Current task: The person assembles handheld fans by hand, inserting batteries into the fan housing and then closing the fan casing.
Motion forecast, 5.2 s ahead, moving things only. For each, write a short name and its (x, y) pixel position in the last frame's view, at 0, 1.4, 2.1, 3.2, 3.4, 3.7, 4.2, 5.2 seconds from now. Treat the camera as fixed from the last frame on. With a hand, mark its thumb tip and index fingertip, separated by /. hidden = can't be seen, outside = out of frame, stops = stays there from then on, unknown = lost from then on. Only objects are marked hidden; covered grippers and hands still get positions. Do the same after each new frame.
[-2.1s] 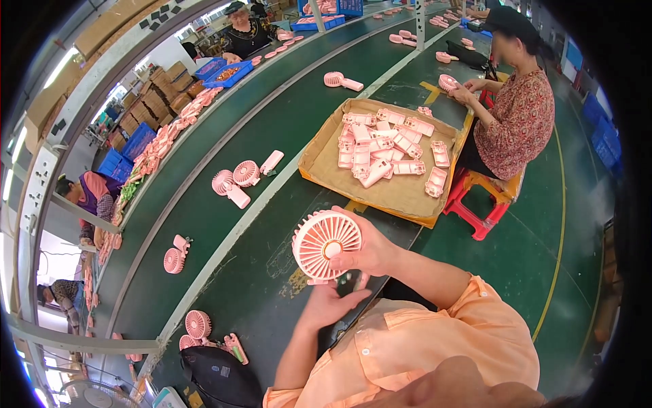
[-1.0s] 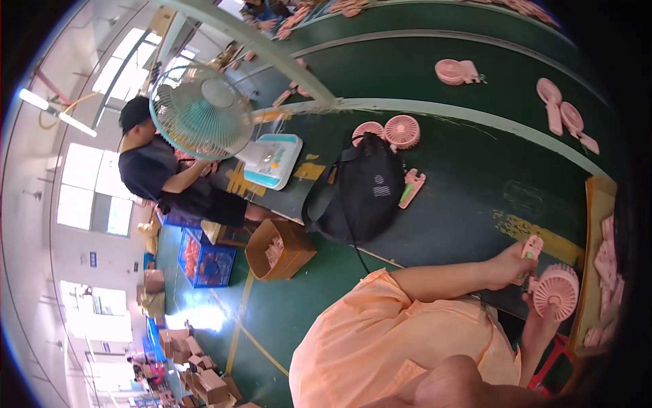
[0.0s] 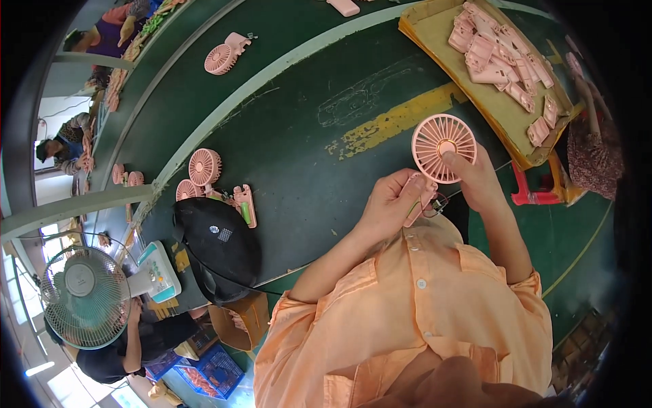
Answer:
pink handheld fan: (442, 153) (416, 148) (419, 150) (414, 150) (414, 149) (414, 149) stops
left hand: (420, 176)/(432, 185) (417, 188)/(425, 177) (417, 192)/(427, 180) (415, 182)/(425, 182) (414, 182)/(424, 183) (415, 181)/(424, 182) (413, 174)/(424, 177) (414, 175)/(425, 177)
right hand: (445, 151)/(435, 135) (430, 186)/(433, 191) (430, 191)/(434, 194) (427, 184)/(432, 191) (426, 184)/(429, 192) (427, 183)/(430, 190) (437, 184)/(433, 180) (431, 204)/(427, 199)

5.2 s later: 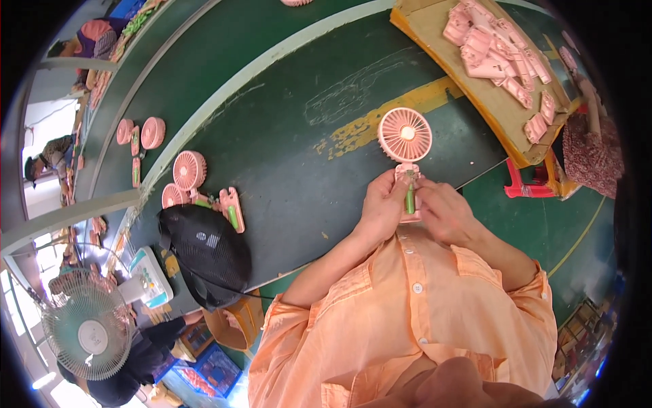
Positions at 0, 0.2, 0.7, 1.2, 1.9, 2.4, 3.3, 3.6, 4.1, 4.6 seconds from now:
pink handheld fan: (405, 143) (398, 144) (385, 133) (385, 130) (385, 130) (390, 132) (387, 133) (389, 132) (393, 133) (396, 133)
pink fan handle cover: hidden hidden (467, 57) (460, 90) (441, 148) (441, 148) (441, 148) (439, 149) (437, 156) (430, 152)
left hand: (405, 175)/(417, 177) (401, 175)/(412, 175) (392, 161)/(404, 158) (392, 160)/(405, 157) (391, 158)/(406, 157) (393, 162)/(405, 162) (387, 160)/(401, 162) (392, 160)/(406, 160) (402, 164)/(414, 160) (404, 164)/(412, 162)
right hand: (423, 205)/(420, 201) (426, 191)/(419, 185) (460, 52)/(476, 61) (456, 133)/(458, 131) (432, 181)/(433, 180) (417, 193)/(416, 188) (408, 179)/(412, 178) (449, 158)/(447, 154) (443, 178)/(450, 176) (426, 196)/(424, 189)

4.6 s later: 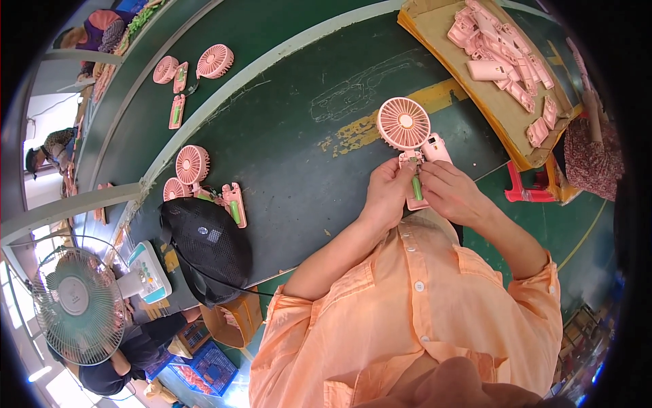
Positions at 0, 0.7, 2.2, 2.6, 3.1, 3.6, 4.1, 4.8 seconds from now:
pink handheld fan: (404, 131) (400, 130) (410, 130) (435, 118) (435, 102) (355, 14) outside outside
pink handheld fan: (215, 61) (215, 61) (215, 61) (215, 61) (215, 61) (215, 61) (215, 61) (404, 48)
pink fan handle cover: (437, 152) (437, 154) (404, 178) (415, 174) (419, 151) (350, 49) outside outside
left hand: (411, 162)/(419, 161) (409, 160)/(419, 158) (395, 155)/(415, 153) (407, 172)/(430, 178) (429, 165)/(426, 154) (359, 62)/(344, 42) (354, 1)/outside (394, 85)/(382, 34)
right hand: (432, 195)/(430, 187) (444, 173)/(449, 168) (438, 162)/(437, 164) (429, 150)/(416, 139) (422, 145)/(412, 131) (426, 115)/(429, 106) (424, 115)/(426, 117) (425, 112)/(428, 110)

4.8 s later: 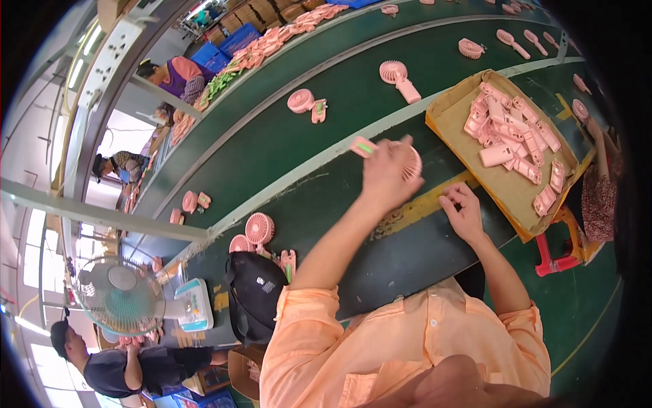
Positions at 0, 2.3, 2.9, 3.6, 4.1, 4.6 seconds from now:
pink handheld fan: (405, 163) (469, 243) (433, 228) stops
left hand: (417, 180)/(407, 139) (453, 263)/(457, 275) (441, 264)/(447, 251) (439, 271)/(451, 258) (440, 272)/(451, 262) (440, 270)/(449, 263)
right hand: (442, 201)/(445, 198) (475, 243)/(477, 210) (448, 262)/(454, 266) (454, 269)/(455, 271) (450, 270)/(452, 272) (447, 269)/(450, 273)

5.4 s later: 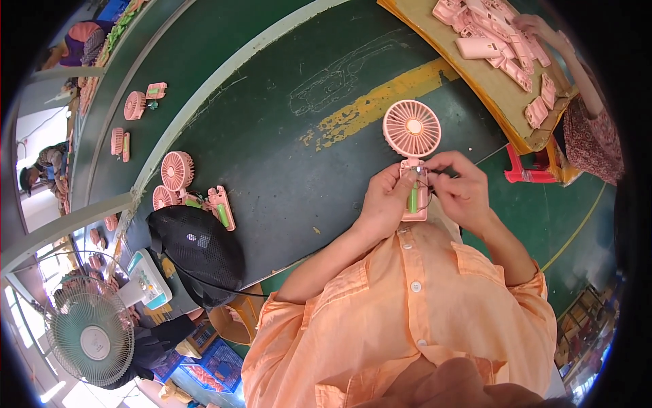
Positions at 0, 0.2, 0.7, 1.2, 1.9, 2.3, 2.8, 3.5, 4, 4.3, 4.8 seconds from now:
pink handheld fan: (412, 136) (409, 134) (413, 135) (411, 135) (403, 132) (396, 130) (390, 121) (390, 123) (394, 124) (392, 122) (399, 110)
pink fan handle cover: (478, 48) (478, 48) (478, 48) (478, 48) (478, 48) (476, 40) (442, 146) (410, 173) (405, 170) (402, 175) (408, 165)
left hand: (414, 172)/(426, 173) (411, 167)/(424, 167) (413, 169)/(425, 169) (413, 168)/(425, 170) (405, 164)/(416, 162) (400, 160)/(412, 156) (397, 153)/(411, 150) (408, 166)/(417, 150) (410, 162)/(420, 157) (408, 163)/(413, 152) (410, 170)/(403, 131)
right hand: (434, 176)/(433, 182) (438, 180)/(435, 185) (435, 200)/(430, 185) (435, 206)/(435, 196) (459, 140)/(461, 140) (469, 50)/(466, 43) (452, 162)/(456, 153) (412, 193)/(421, 188) (406, 191)/(413, 179) (411, 185)/(418, 174) (403, 154)/(392, 138)

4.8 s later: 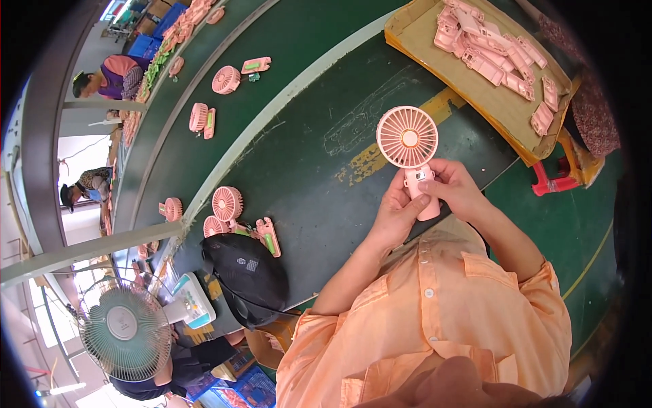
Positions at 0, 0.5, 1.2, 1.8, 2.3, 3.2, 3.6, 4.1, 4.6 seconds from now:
pink handheld fan: (410, 147) (259, 78) (311, 11) stops
pink handheld fan: (226, 80) (226, 80) (241, 67) (283, 81) (405, 150) (412, 148) (450, 135) (417, 186) (405, 210)
pink fan handle cover: (423, 193) (269, 100) (325, 24) stops
left hand: (428, 197)/(420, 163) (288, 99)/(283, 89) (286, 46)/(266, 47) (327, 103)/(324, 82) (367, 209)/(367, 188) (388, 189)/(382, 163) (419, 200)/(424, 191) (388, 174)/(399, 165) (400, 185)/(399, 170)
right hand: (421, 184)/(411, 171) (416, 130)/(422, 129) (421, 137)/(422, 138) (412, 135)/(415, 137) (410, 128)/(416, 126) (423, 158)/(422, 116) (463, 132)/(451, 107) (437, 194)/(418, 157) (417, 234)/(417, 189)

